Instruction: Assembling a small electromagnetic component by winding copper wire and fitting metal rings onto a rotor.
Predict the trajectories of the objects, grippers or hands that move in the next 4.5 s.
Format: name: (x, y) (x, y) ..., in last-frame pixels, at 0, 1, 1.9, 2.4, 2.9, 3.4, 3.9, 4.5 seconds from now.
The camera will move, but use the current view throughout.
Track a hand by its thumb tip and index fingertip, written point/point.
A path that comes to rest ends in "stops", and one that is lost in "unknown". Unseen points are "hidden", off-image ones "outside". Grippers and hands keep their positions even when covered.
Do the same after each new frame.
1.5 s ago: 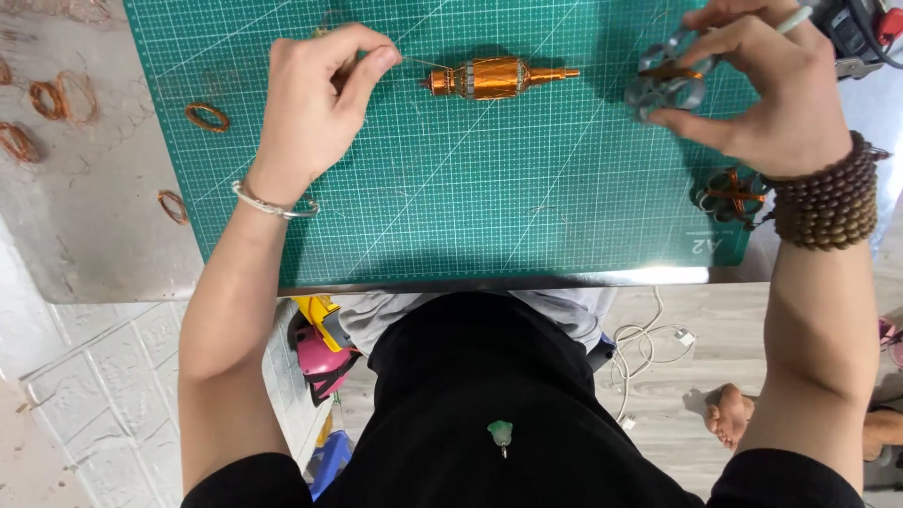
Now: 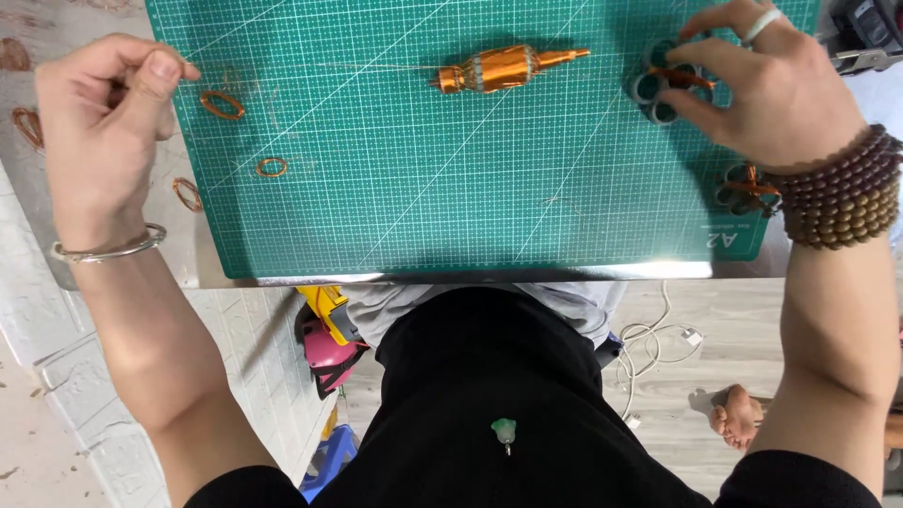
copper-wound rotor: (501, 68) (487, 79) (504, 66) (508, 58) (501, 58) (531, 77) stops
gray seven-ring spool with copper wire: (673, 80) (674, 67) (645, 101) (639, 101) (633, 102) (628, 102) (623, 109) (687, 99)
thin copper wire strand: (325, 68) hidden (367, 67) (376, 70) (369, 76) (211, 41) (313, 57) (456, 78)
left hand: (173, 51)/(191, 72) (439, 75)/(425, 73) (304, 55)/(292, 74) (308, 71)/(299, 88) (303, 79)/(293, 96) (143, 31)/(142, 44) (434, 134)/(459, 107) (443, 72)/(442, 82)
right hand: (663, 88)/(673, 50) (510, 87)/(506, 43) (605, 135)/(609, 54) (708, 70)/outside (570, 35)/(549, 13) (588, 79)/(583, 53) (596, 147)/(610, 64) (671, 143)/(688, 49)

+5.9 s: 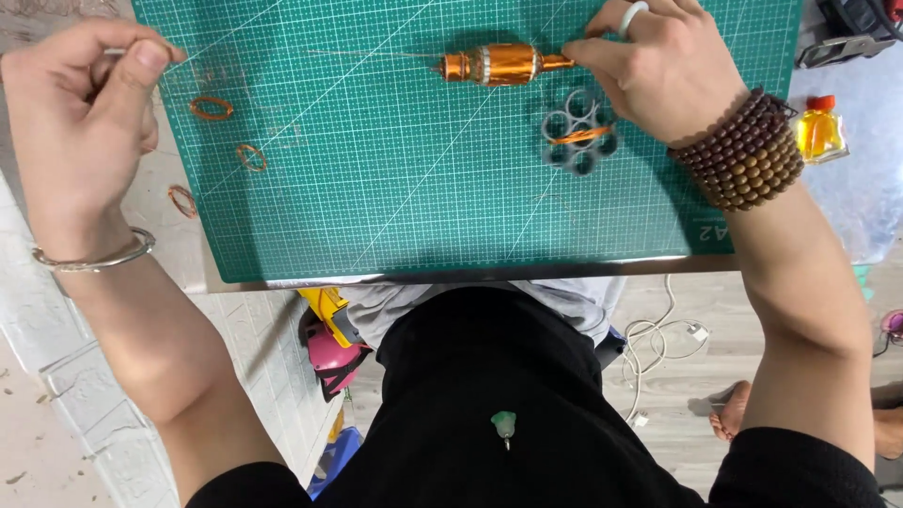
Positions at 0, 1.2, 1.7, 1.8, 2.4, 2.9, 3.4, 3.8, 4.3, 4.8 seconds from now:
copper-wound rotor: (508, 63) (494, 71) (494, 71) (494, 71) (497, 62) (527, 62) (527, 65) (529, 67) (529, 62) (511, 67)
gray seven-ring spool with copper wire: (578, 134) (631, 116) (677, 109) (665, 109) (576, 109) (576, 109) (576, 109) (595, 113) (667, 82) (659, 80)
thin copper wire strand: (325, 54) hidden (424, 71) (420, 68) (410, 72) (345, 64) hidden hidden hidden (440, 85)
left hand: (159, 36)/(174, 55) (328, 104)/(327, 47) (400, 71)/(394, 77) (395, 71)/(394, 81) (389, 72)/(387, 92) (169, 58)/(186, 76) (137, 80)/(122, 30) (470, 88)/(462, 65) (451, 81)/(452, 89) (429, 86)/(431, 104)
right hand: (596, 41)/(572, 47) (609, 156)/(624, 63) (679, 143)/(680, 28) (659, 100)/(660, 19) (545, 50)/(542, 34) (584, 56)/(577, 39) (560, 117)/(612, 51) (559, 134)/(604, 59) (662, 126)/(708, 60) (629, 51)/(626, 16)

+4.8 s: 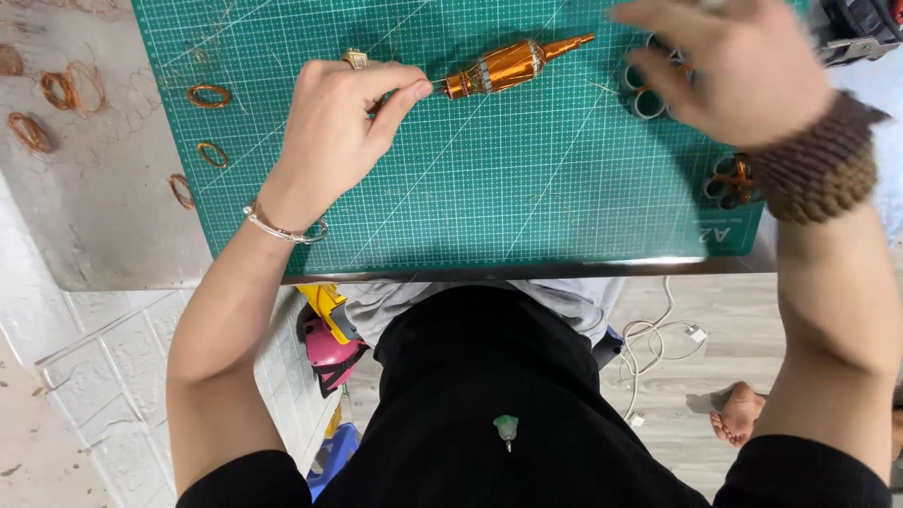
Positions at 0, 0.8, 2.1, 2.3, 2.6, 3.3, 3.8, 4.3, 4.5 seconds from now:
gray seven-ring spool with copper wire: (659, 79) (470, 121) (629, 102) (619, 101) (598, 100) (679, 124) (546, 129) stops
thin copper wire strand: (439, 82) (351, 88) hidden hidden hidden hidden (434, 63) (370, 66) (437, 52)
left hand: (427, 83)/(430, 102) (252, 90)/(258, 92) (445, 66)/(440, 72) (448, 67)/(443, 74) (445, 70)/(440, 76) (447, 68)/(444, 71) (414, 54)/(419, 69) (298, 61)/(292, 73) (314, 70)/(284, 9)
right hand: (630, 49)/(627, 14) (576, 52)/(574, 48) (627, 141)/(660, 100) (636, 132)/(647, 69) (556, 153)/(594, 45) (708, 153)/(731, 115) (560, 68)/(553, 46) (574, 61)/(560, 35) (541, 116)/(567, 58)

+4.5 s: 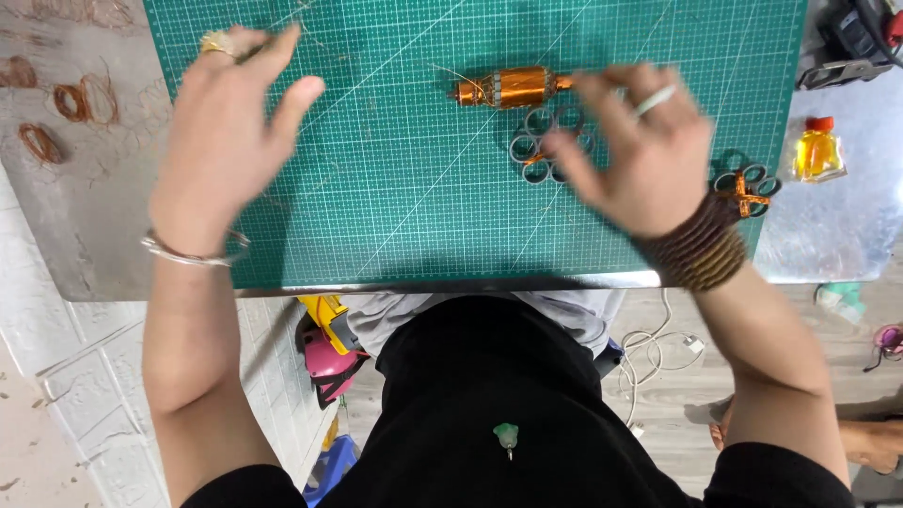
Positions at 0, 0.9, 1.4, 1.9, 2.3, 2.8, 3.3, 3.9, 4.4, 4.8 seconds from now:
copper-wound rotor: (522, 86) (522, 89) (535, 96) (533, 88) (536, 90) (546, 104) (544, 107) (546, 113) (548, 118) (553, 124)
gray seven-ring spool with copper wire: (547, 145) (630, 130) (594, 144) (594, 144) (574, 140) (575, 155) stops
thin copper wire strand: (446, 71) (442, 81) (439, 87) (422, 65) (404, 54) hidden hidden hidden hidden hidden
left hand: (326, 87)/(299, 28) (455, 90)/(447, 98) (409, 72)/(404, 87) (358, 54)/(348, 67) (376, 56)/(374, 63) (416, 56)/(398, 28) (442, 217)/(482, 207) (481, 104)/(476, 93) (486, 132)/(479, 126) (468, 128)/(454, 145)
right hand: (546, 133)/(571, 78) (585, 144)/(694, 66) (577, 86)/(568, 74) (590, 90)/(591, 60) (565, 164)/(592, 131) (553, 153)/(565, 90) (520, 137)/(518, 87) (511, 142)/(512, 79) (519, 141)/(520, 93) (532, 148)/(528, 95)

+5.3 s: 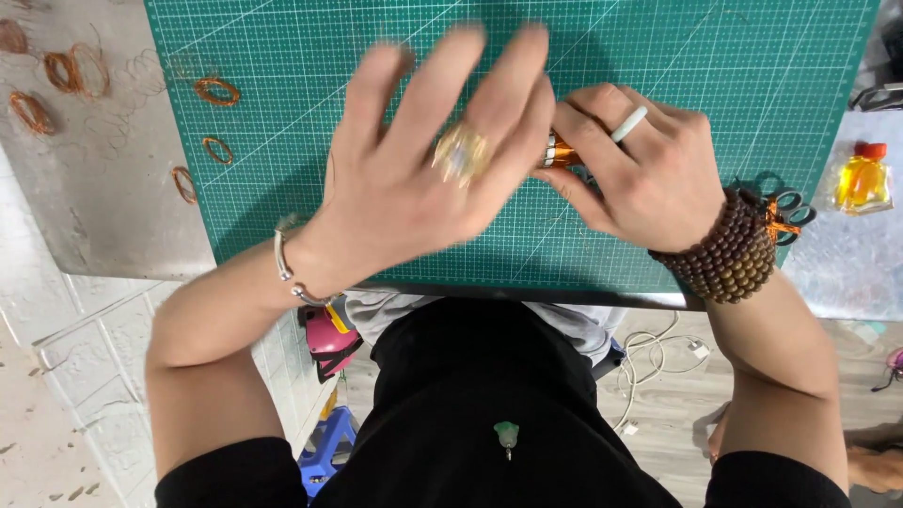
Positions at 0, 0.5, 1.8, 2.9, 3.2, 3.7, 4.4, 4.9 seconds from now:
copper-wound rotor: (567, 150) (567, 154) (568, 146) (562, 150) (560, 154) (565, 171) (570, 155) (561, 151)
thin copper wire strand: hidden hidden (482, 85) (491, 118) (480, 127) (495, 112) (498, 89) hidden
left hand: (529, 109)/(531, 94) (511, 158)/(520, 158) (508, 170)/(488, 131) (521, 180)/(493, 100) (514, 169)/(524, 127) (515, 178)/(522, 131) (506, 146)/(506, 148) (497, 133)/(491, 141)
right hand: (538, 172)/(552, 115) (528, 173)/(552, 111) (530, 158)/(560, 106) (525, 171)/(551, 110) (522, 177)/(546, 115) (563, 180)/(536, 134) (555, 167)/(549, 114) (543, 165)/(544, 113)

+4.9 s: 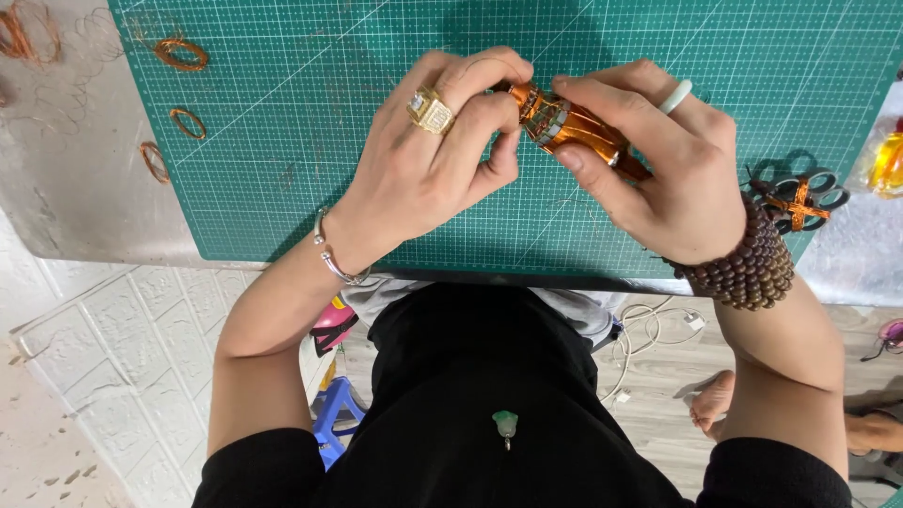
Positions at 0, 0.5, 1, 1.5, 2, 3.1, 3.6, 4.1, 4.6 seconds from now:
copper-wound rotor: (581, 130) (578, 143) (574, 142) (570, 144) (573, 155) (565, 159) (567, 149) (575, 154) (606, 171)
thin copper wire strand: hidden hidden hidden hidden (533, 78) (537, 77) (535, 79) (534, 75) (517, 39)
left hand: (511, 110)/(503, 118) (509, 136)/(499, 132) (505, 127)/(495, 132) (504, 130)/(494, 137) (513, 131)/(506, 129) (513, 134)/(503, 138) (511, 137)/(499, 142) (508, 140)/(515, 121) (539, 194)/(539, 143)
right hand: (563, 148)/(564, 86) (564, 163)/(566, 115) (563, 154)/(555, 110) (553, 164)/(564, 121) (546, 177)/(555, 134) (547, 179)/(544, 142) (550, 178)/(535, 148) (551, 179)/(537, 142) (588, 201)/(575, 164)

